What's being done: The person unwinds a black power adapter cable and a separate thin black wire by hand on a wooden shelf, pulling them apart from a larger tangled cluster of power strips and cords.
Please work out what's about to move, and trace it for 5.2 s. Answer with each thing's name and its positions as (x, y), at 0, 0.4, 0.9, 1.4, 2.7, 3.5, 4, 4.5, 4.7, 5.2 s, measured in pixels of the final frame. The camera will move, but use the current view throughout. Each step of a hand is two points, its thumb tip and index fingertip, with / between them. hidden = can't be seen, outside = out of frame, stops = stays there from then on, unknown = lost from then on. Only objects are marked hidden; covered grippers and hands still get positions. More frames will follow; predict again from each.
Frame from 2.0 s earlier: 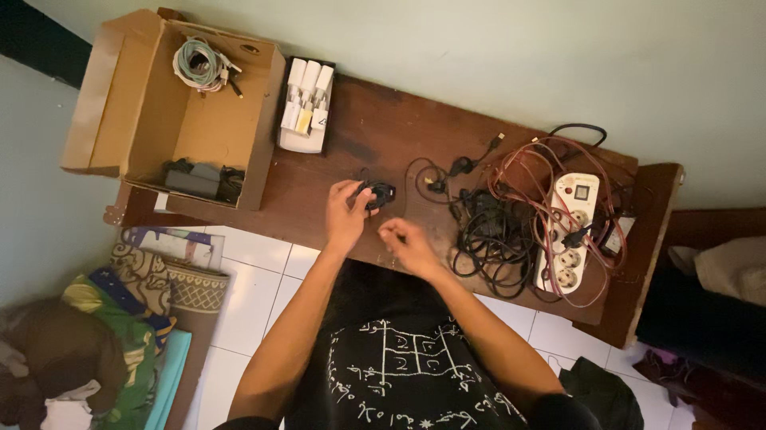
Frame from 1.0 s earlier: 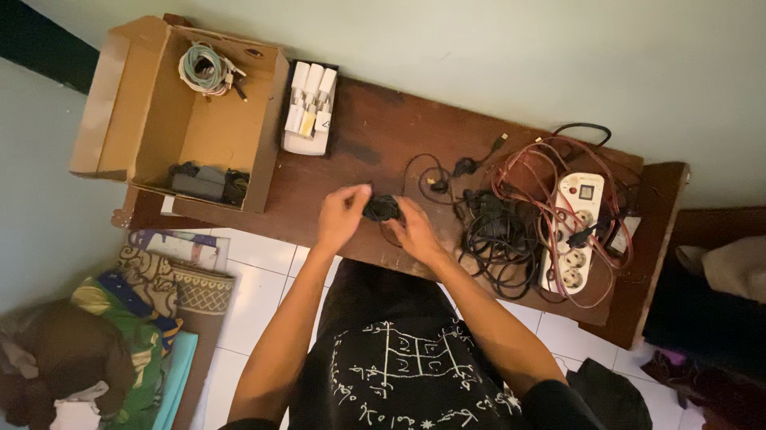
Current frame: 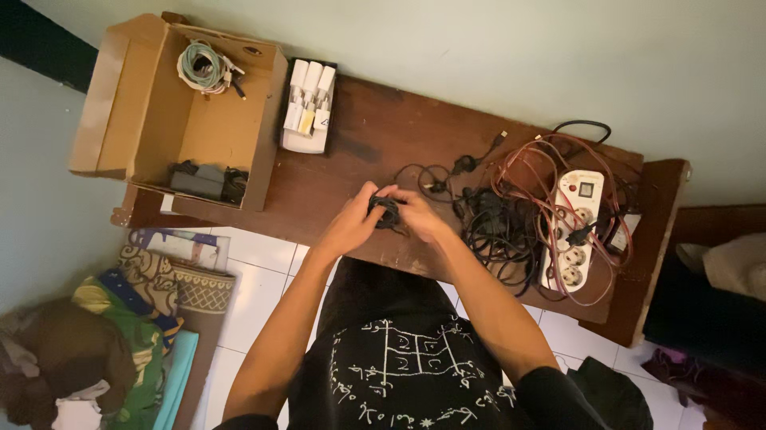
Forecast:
black power adapter with coiled cable: (384, 211) (383, 203) (390, 203) (353, 197) (367, 178) (367, 186) (360, 185) (365, 192) (360, 208) (344, 203)
left hand: (380, 206)/(376, 200) (378, 196)/(376, 182) (375, 182)/(373, 176) (339, 158)/(335, 156) (335, 161)/(335, 160) (361, 174)/(359, 177) (350, 173)/(350, 173) (353, 172)/(355, 189) (363, 184)/(353, 210) (341, 173)/(343, 187)
right hand: (386, 201)/(378, 202) (407, 170)/(403, 168) (385, 174)/(376, 174) (391, 198)/(377, 196) (418, 179)/(431, 174) (402, 189)/(405, 183) (469, 174)/(460, 178) (538, 166)/(525, 172) (556, 153)/(549, 154) (494, 159)/(489, 162)

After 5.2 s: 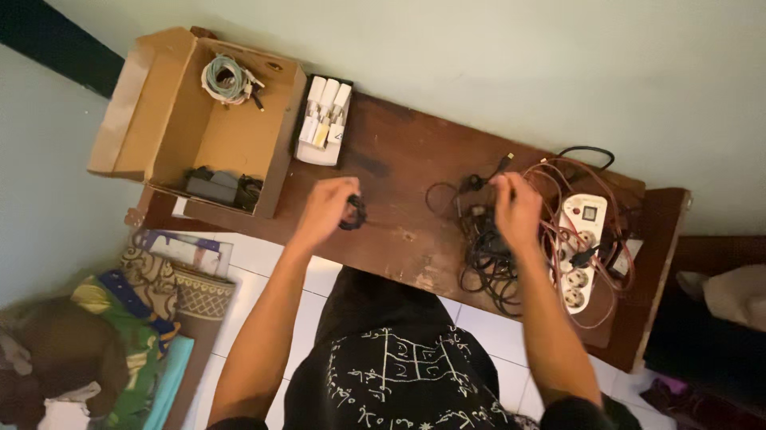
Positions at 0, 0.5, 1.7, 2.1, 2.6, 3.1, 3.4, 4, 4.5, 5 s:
black power adapter with coiled cable: (354, 213) (391, 211) (358, 200) (379, 199) (395, 199) (401, 203) (403, 205) (403, 208) (405, 205) (401, 210)
left hand: (353, 184)/(354, 197) (394, 188)/(404, 188) (343, 164)/(355, 169) (368, 177)/(378, 175) (395, 201)/(396, 186) (397, 208)/(391, 188) (401, 213)/(391, 196) (399, 215)/(389, 199) (396, 215)/(388, 204) (392, 207)/(390, 203)
right hand: (501, 178)/(496, 180) (405, 204)/(405, 203) (421, 260)/(414, 265) (378, 231)/(371, 230) (404, 213)/(391, 210) (410, 213)/(397, 209) (408, 211)/(401, 212) (410, 208)/(408, 207) (405, 214)/(406, 210) (406, 205)/(407, 207)

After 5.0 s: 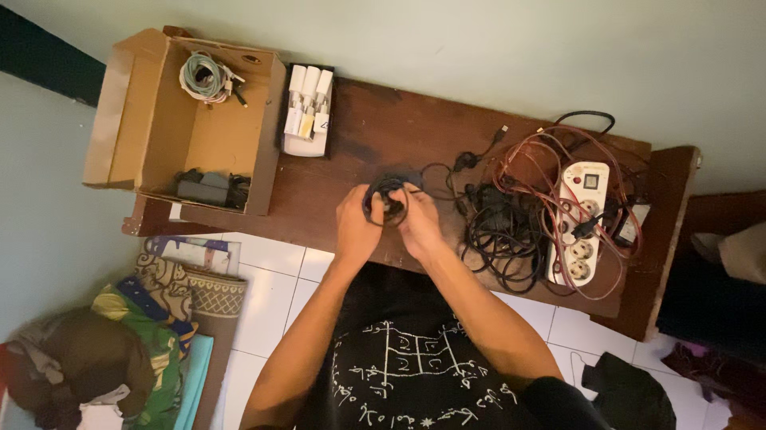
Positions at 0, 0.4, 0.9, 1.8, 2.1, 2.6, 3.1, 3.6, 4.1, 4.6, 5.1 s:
black power adapter with coiled cable: (388, 196) (398, 190) (400, 191) (391, 205) (380, 199) (355, 183) (355, 183) (364, 188) (358, 190) (371, 206) (375, 201)
left hand: (377, 194)/(375, 190) (383, 189)/(376, 190) (383, 188)/(385, 193) (381, 206)/(381, 197) (364, 187)/(362, 185) (332, 180)/(336, 181) (332, 183)/(337, 185) (350, 190)/(354, 188) (342, 198)/(344, 198) (350, 211)/(363, 219) (358, 205)/(361, 213)
right hand: (392, 190)/(394, 192) (401, 194)/(403, 190) (405, 192)/(411, 194) (395, 227)/(403, 220) (403, 211)/(395, 198) (567, 181)/(553, 184) (571, 174)/(558, 178) (415, 205)/(414, 175) (395, 192)/(391, 190) (390, 218)/(380, 228) (387, 217)/(386, 221)

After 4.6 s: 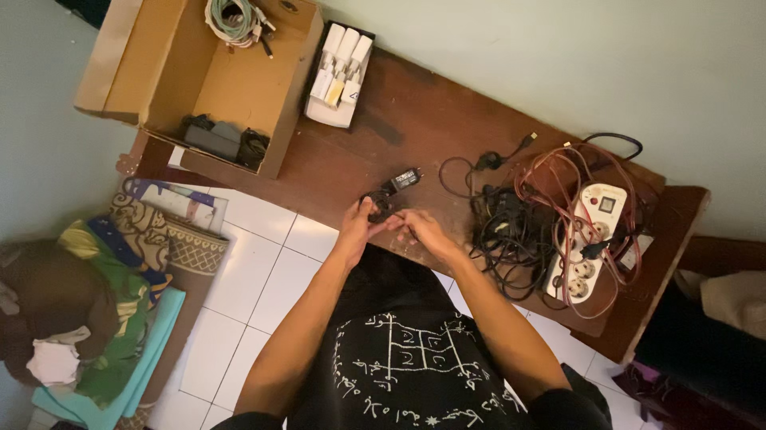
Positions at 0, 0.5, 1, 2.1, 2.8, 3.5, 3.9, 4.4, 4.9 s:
black power adapter with coiled cable: (388, 195) (392, 191) (400, 200) (397, 187) (412, 190) (424, 187) (426, 193) (411, 191) (410, 185)
left hand: (366, 197)/(376, 206) (375, 191)/(374, 200) (385, 199)/(387, 197) (382, 184)/(387, 175) (394, 189)/(391, 189) (410, 195)/(414, 188) (420, 197)/(420, 203) (396, 184)/(402, 197) (407, 179)/(401, 185)
right hand: (406, 211)/(392, 219) (402, 209)/(399, 213) (405, 206)/(400, 201) (406, 202)/(409, 203) (431, 215)/(429, 223) (435, 225)/(427, 218) (427, 221)/(434, 196) (453, 215)/(449, 221) (470, 207)/(462, 215)

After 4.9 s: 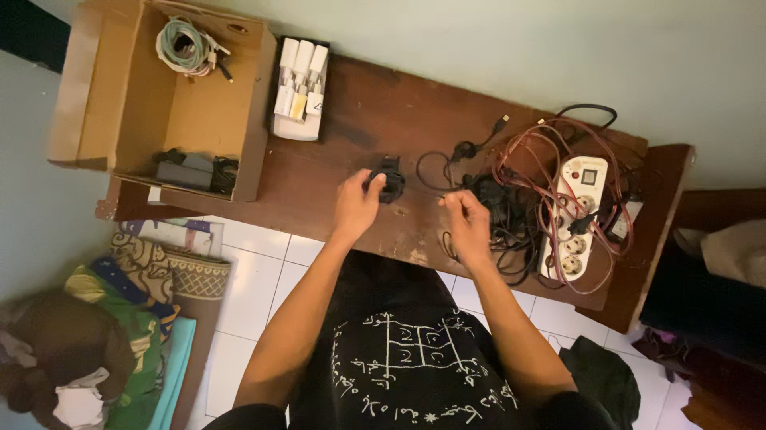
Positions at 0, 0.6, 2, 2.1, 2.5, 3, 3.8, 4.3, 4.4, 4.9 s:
black power adapter with coiled cable: (388, 182) (405, 201) (282, 138) (287, 138) (358, 164) (387, 168) (394, 172) (398, 167) (392, 178) (372, 152)
left hand: (384, 176)/(381, 183) (400, 200)/(398, 186) (228, 100)/(252, 128) (240, 103)/(263, 129) (340, 136)/(350, 161) (374, 149)/(375, 164) (377, 158)/(379, 156) (385, 159)/(380, 154) (388, 166)/(384, 154) (367, 146)/(360, 133)
right hand: (450, 196)/(444, 205) (451, 164)/(440, 178) (418, 234)/(421, 224) (415, 228)/(419, 216) (392, 197)/(382, 193) (406, 162)/(397, 159) (409, 154)/(412, 160) (385, 175)/(389, 171) (390, 186)/(392, 174) (393, 170)/(382, 169)

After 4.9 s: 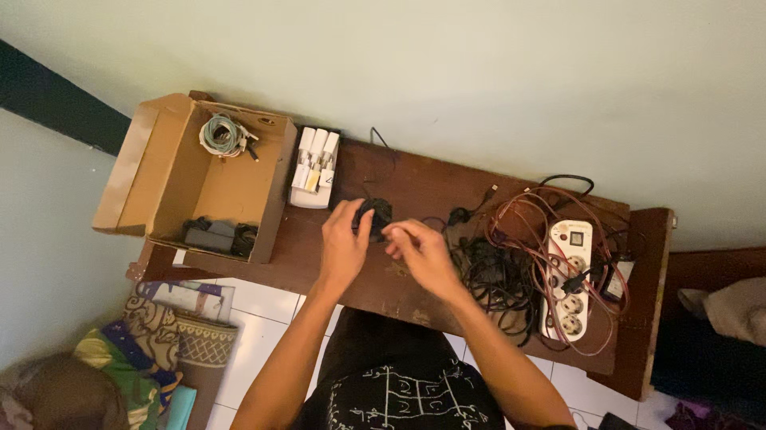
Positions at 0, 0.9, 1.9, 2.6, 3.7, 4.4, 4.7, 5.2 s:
black power adapter with coiled cable: (376, 217) (387, 227) (379, 225) (388, 227) (375, 228) (390, 224) (394, 233) (400, 248)
left hand: (371, 212)/(365, 202) (381, 220)/(385, 214) (369, 209)/(373, 213) (386, 216)/(378, 211) (366, 213)/(361, 206) (380, 214)/(380, 211) (380, 216)/(389, 211) (389, 230)/(403, 226)
right hand: (394, 232)/(385, 232) (391, 216)/(384, 201) (391, 225)/(387, 196) (400, 228)/(403, 215) (418, 231)/(429, 207) (410, 226)/(397, 220) (410, 223)/(401, 235) (417, 213)/(407, 227)

